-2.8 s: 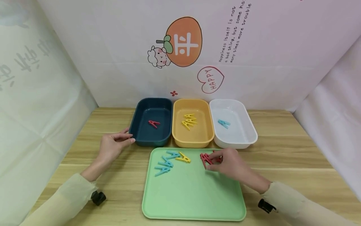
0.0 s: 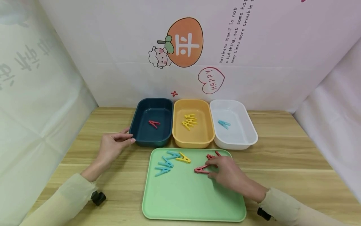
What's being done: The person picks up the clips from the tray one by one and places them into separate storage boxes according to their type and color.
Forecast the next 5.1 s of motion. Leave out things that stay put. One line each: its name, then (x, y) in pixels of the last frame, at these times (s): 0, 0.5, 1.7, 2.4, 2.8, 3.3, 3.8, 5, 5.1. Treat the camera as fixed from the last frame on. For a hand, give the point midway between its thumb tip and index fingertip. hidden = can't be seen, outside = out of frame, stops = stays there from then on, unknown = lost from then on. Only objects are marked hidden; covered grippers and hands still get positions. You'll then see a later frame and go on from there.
red plastic clip: (201, 169) (202, 169) (204, 160) (203, 149) (202, 142) (197, 132) (186, 120) (163, 105) (161, 104)
right hand: (210, 172) (210, 169) (213, 160) (212, 150) (212, 142) (207, 132) (195, 119) (170, 105) (167, 104)

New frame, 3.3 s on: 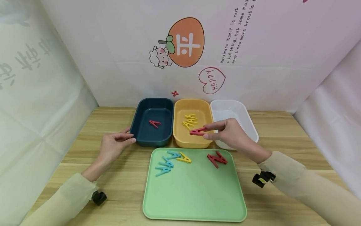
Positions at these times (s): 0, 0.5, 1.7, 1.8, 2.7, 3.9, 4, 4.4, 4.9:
red plastic clip: (197, 132) (187, 120) (164, 105) (161, 104) (154, 107) (157, 120) stops
right hand: (207, 132) (196, 119) (170, 105) (168, 104) (159, 106) (163, 116) (165, 121) (183, 142) (206, 159)

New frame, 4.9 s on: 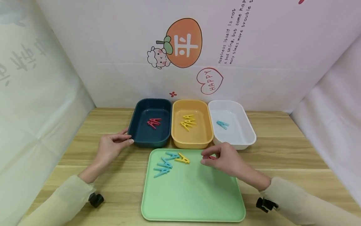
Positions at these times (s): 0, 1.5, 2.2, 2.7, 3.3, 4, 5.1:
light blue plastic clip: (161, 171) (161, 171) (162, 171) (164, 174) (167, 176) (180, 179) (187, 178)
light blue plastic clip: (165, 164) (165, 164) (165, 164) (165, 164) (169, 161) (181, 164) (182, 165)
right hand: (204, 159) (170, 166) (164, 174) (173, 180) (175, 175) (187, 175) (192, 179)

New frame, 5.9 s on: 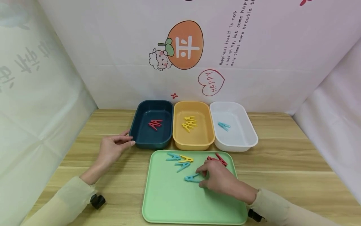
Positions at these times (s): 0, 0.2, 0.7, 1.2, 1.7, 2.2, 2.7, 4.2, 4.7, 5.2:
light blue plastic clip: (192, 179) (193, 178) (193, 179) (194, 177) (194, 177) (197, 168) (206, 153) (228, 114) stops
right hand: (201, 181) (203, 181) (202, 180) (203, 176) (202, 176) (206, 169) (215, 154) (236, 114) stops

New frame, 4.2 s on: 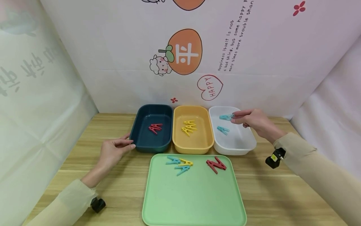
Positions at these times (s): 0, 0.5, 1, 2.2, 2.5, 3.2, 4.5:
light blue plastic clip: (226, 117) (224, 116) (225, 117) (225, 127) stops
right hand: (235, 118) (232, 116) (233, 117) (232, 129) (235, 145) (228, 168) (218, 173)

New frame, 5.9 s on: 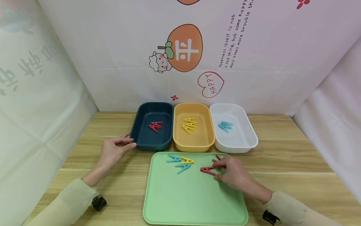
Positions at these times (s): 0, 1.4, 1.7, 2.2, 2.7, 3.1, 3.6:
red plastic clip: (208, 170) (209, 170) (207, 168) (209, 161) (211, 148) (211, 138) (207, 127)
right hand: (216, 173) (216, 171) (216, 168) (218, 161) (221, 148) (222, 138) (216, 127)

